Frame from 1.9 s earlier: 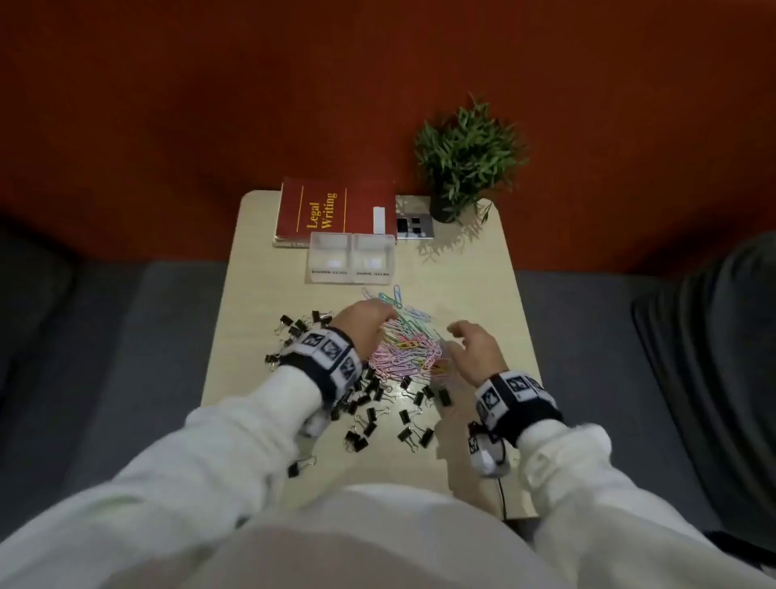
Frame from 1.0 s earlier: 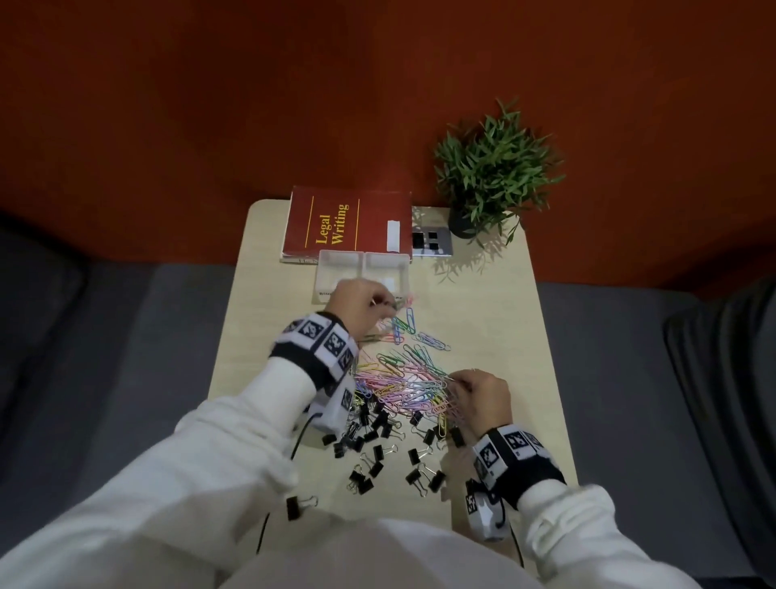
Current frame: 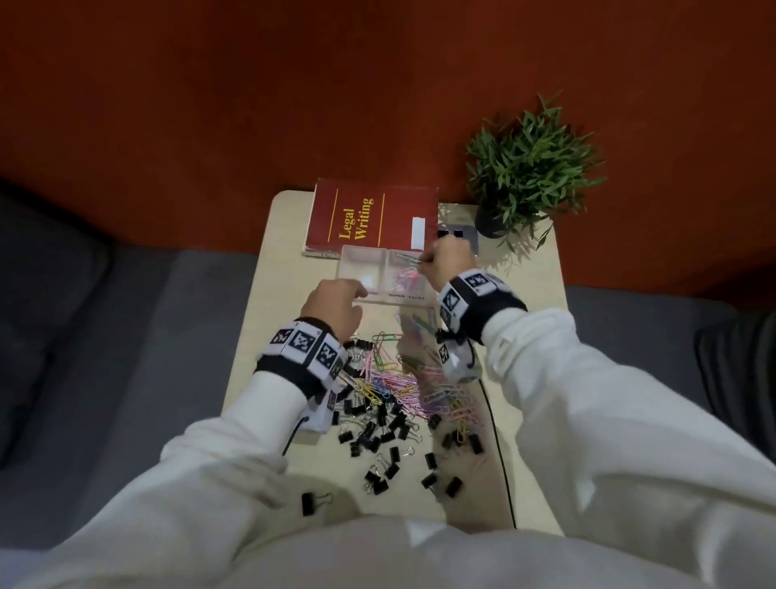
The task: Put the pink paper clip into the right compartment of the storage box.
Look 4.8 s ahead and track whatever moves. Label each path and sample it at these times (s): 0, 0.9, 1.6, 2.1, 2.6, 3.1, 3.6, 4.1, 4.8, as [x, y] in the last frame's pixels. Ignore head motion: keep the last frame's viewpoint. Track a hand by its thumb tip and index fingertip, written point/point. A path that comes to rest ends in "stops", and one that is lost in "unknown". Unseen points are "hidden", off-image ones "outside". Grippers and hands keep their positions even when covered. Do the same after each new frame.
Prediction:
bunch of pink paper clips: hidden hidden hidden [396, 360] [417, 263] [406, 279] stops
small bunch of pastel paper clips: hidden hidden hidden [440, 371] [452, 369] [439, 291] hidden hidden hidden
pile of colored paper clips: [406, 384] [398, 366] [423, 391] [420, 391] [420, 391] [420, 391] [408, 398] [428, 370] [418, 404]
pile of black binder clips: [378, 435] [372, 441] [376, 453] stops
left hand: [355, 304]/[364, 290] [333, 441]/[384, 400] [390, 379]/[392, 375] [394, 362]/[392, 357] [421, 268]/[413, 263] [377, 246]/[382, 236] [325, 369]/[349, 331] [313, 392]/[354, 342] [385, 392]/[386, 381]
right hand: [424, 263]/[423, 261] [397, 387]/[398, 354] [432, 380]/[445, 350] [445, 372]/[444, 378] [456, 371]/[455, 371] [444, 297]/[446, 297] [390, 343]/[385, 324] [382, 410]/[377, 374] [429, 380]/[427, 372]

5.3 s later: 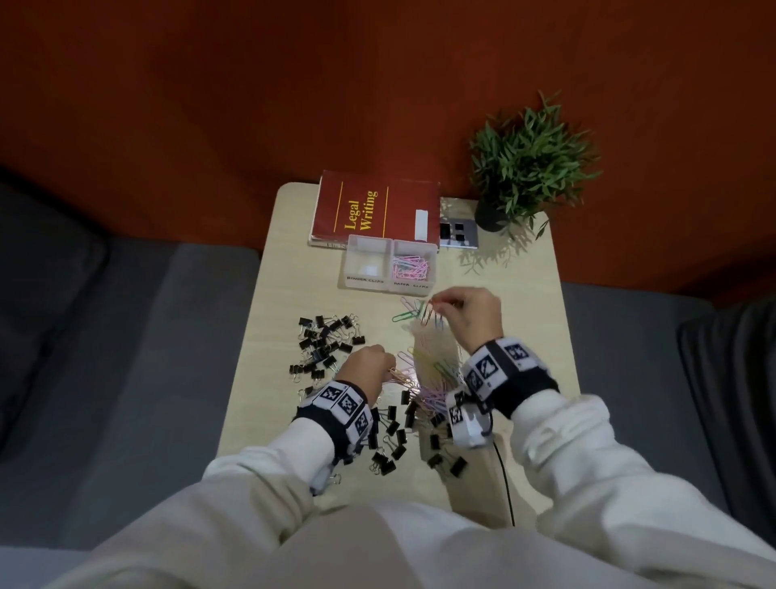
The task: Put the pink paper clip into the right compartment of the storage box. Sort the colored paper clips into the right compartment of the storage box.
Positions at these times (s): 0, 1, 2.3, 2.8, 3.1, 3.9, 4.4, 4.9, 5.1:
bunch of yellow and mixed paper clips: [401, 376] [412, 268] hidden hidden hidden hidden hidden hidden hidden
bunch of pink paper clips: hidden hidden hidden hidden hidden [404, 375] [405, 325] [422, 262] hidden
bunch of colored paper clips: hidden hidden hidden hidden hidden [437, 368] [448, 365] [446, 367] [449, 357]
pile of black binder clips: [390, 435] [390, 435] [396, 444] [391, 456] [390, 459] [386, 450] stops
left hand: [380, 369]/[384, 367] [410, 272]/[408, 268] [374, 423]/[416, 409] [354, 454]/[395, 438] [357, 447]/[399, 416] [385, 372]/[391, 364] [401, 323]/[393, 322] [417, 262]/[407, 268] [409, 260]/[407, 257]
right hand: [435, 303]/[432, 299] [449, 308]/[443, 304] [450, 457]/[433, 436] [450, 476]/[428, 437] [437, 468]/[414, 426] [447, 381]/[445, 380] [459, 371]/[455, 376] [459, 370]/[449, 371] [457, 360]/[456, 358]

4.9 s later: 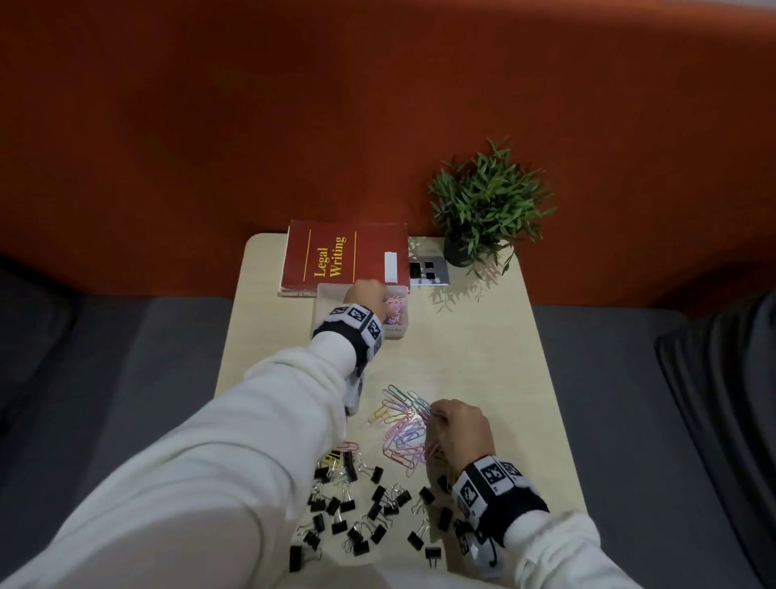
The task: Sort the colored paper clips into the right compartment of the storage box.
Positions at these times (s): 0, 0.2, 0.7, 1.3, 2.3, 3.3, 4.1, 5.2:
bunch of colored paper clips: [426, 412] [427, 402] [384, 283] hidden hidden hidden hidden hidden
pile of colored paper clips: [404, 427] [404, 427] [404, 427] [412, 433] [393, 402] [399, 389] stops
pile of black binder clips: [360, 510] [360, 510] [360, 510] [360, 510] [343, 521] [357, 515] [331, 511] [359, 521]
left hand: [387, 306]/[378, 312] [379, 304]/[378, 301] [352, 387]/[364, 380] [398, 435]/[402, 398] [315, 511]/[316, 465] [335, 459]/[341, 417] [285, 509]/[305, 448] [328, 446]/[380, 402]
right hand: [438, 414]/[429, 415] [435, 404]/[434, 402] [381, 286]/[387, 285] [453, 424]/[448, 413] [347, 450]/[335, 415] [384, 464]/[386, 413] [333, 469]/[322, 422] [394, 503]/[390, 460]

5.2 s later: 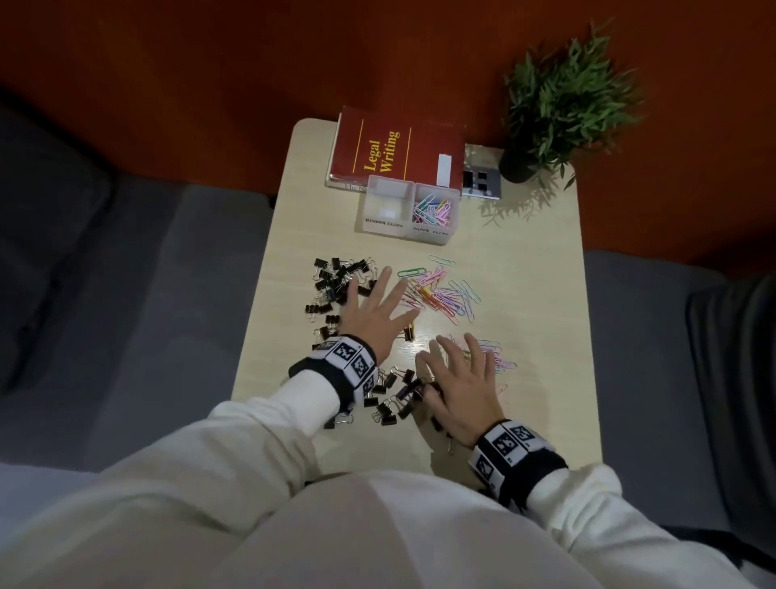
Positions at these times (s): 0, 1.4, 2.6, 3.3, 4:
pile of black binder clips: [390, 395] [390, 395] [390, 395] [390, 395] [368, 375]
left hand: [367, 331]/[420, 300] [355, 375]/[391, 340] [340, 375]/[368, 334] [372, 326]/[413, 290] [416, 406]/[456, 382]
right hand: [427, 385]/[423, 352] [417, 360]/[384, 319] [405, 347]/[401, 338] [450, 344]/[444, 316] [523, 361]/[499, 327]

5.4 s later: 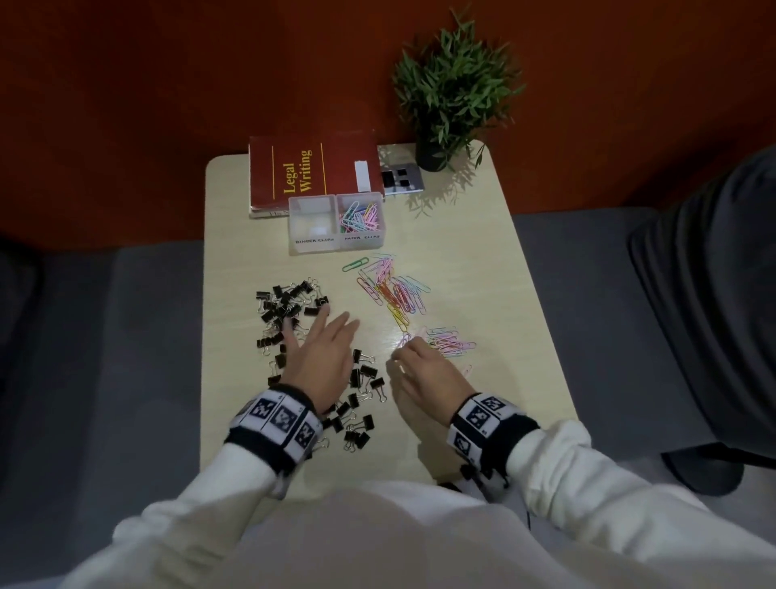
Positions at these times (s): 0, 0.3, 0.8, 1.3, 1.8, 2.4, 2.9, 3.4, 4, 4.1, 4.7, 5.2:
bunch of red paper clips: hidden hidden hidden [385, 326] [376, 296] hidden hidden hidden hidden hidden hidden hidden
bunch of yellow paper clips: hidden hidden [430, 352] [424, 341] [435, 336] [444, 324] [379, 207] [343, 217] stops
pile of colored paper clips: [393, 291] [389, 286] [416, 329] [406, 328] [399, 320] [399, 320] [399, 320] [399, 320] [401, 307] [386, 306] [400, 316] [393, 312]
left hand: [348, 342]/[355, 313] [362, 298]/[375, 255] [365, 305]/[378, 272] [366, 328]/[373, 319] [362, 301]/[364, 295] [364, 206]/[361, 204] [320, 249]/[332, 240] [335, 301]/[363, 259] [315, 313]/[334, 284] [332, 310]/[350, 294] [385, 332]/[379, 316] [364, 299]/[359, 300]
right hand: [396, 373]/[391, 360] [403, 313]/[400, 284] [458, 349]/[467, 312] [436, 348]/[436, 346] [450, 340]/[443, 335] [445, 328]/[446, 328] [387, 216]/[388, 210] [402, 271]/[384, 265] [384, 348]/[350, 321] [425, 339]/[388, 308] [412, 321]/[416, 319] [423, 330]/[423, 329]

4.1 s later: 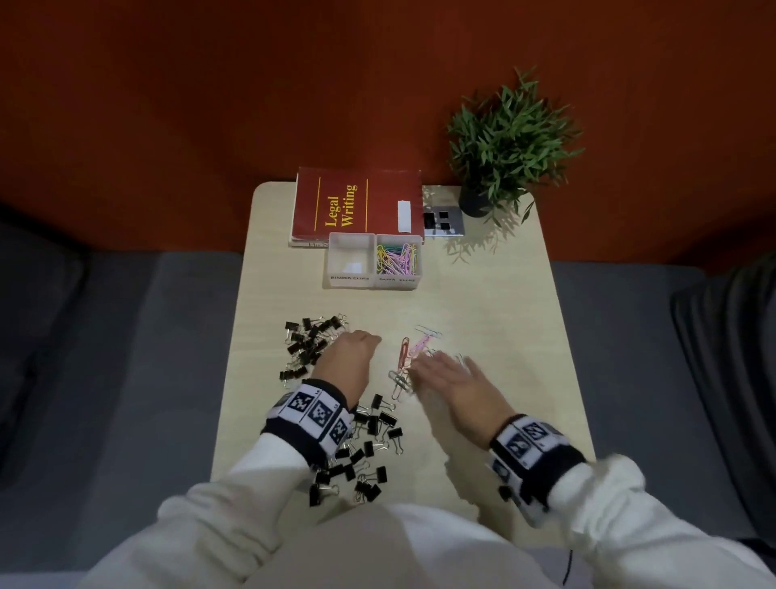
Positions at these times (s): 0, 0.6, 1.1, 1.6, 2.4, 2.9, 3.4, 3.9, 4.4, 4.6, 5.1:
pile of colored paper clips: [415, 358] [429, 372] [424, 374] [424, 374] [424, 374] [423, 377] [439, 388] [443, 392] [423, 378] [421, 376] [436, 363]
pile of black binder clips: [360, 449] [360, 449] [360, 449] [360, 449] [360, 449] [360, 449] [357, 468] stops
left hand: [359, 351]/[378, 335] [409, 379]/[405, 361] [392, 345]/[387, 345] [394, 248]/[386, 245] [376, 327]/[397, 307] [383, 370]/[405, 349] [339, 475]/[375, 441] [372, 360]/[398, 329] [395, 366]/[392, 356] [385, 356]/[385, 356] [391, 337]/[389, 341]
right hand: [451, 395]/[416, 357] [439, 372]/[442, 370] [448, 383]/[449, 382] [447, 379]/[450, 380] [405, 240]/[405, 238] [462, 407]/[434, 376] [410, 408]/[384, 374] [491, 451]/[458, 416] [441, 381]/[434, 350] [440, 371]/[438, 365] [449, 371]/[452, 379]

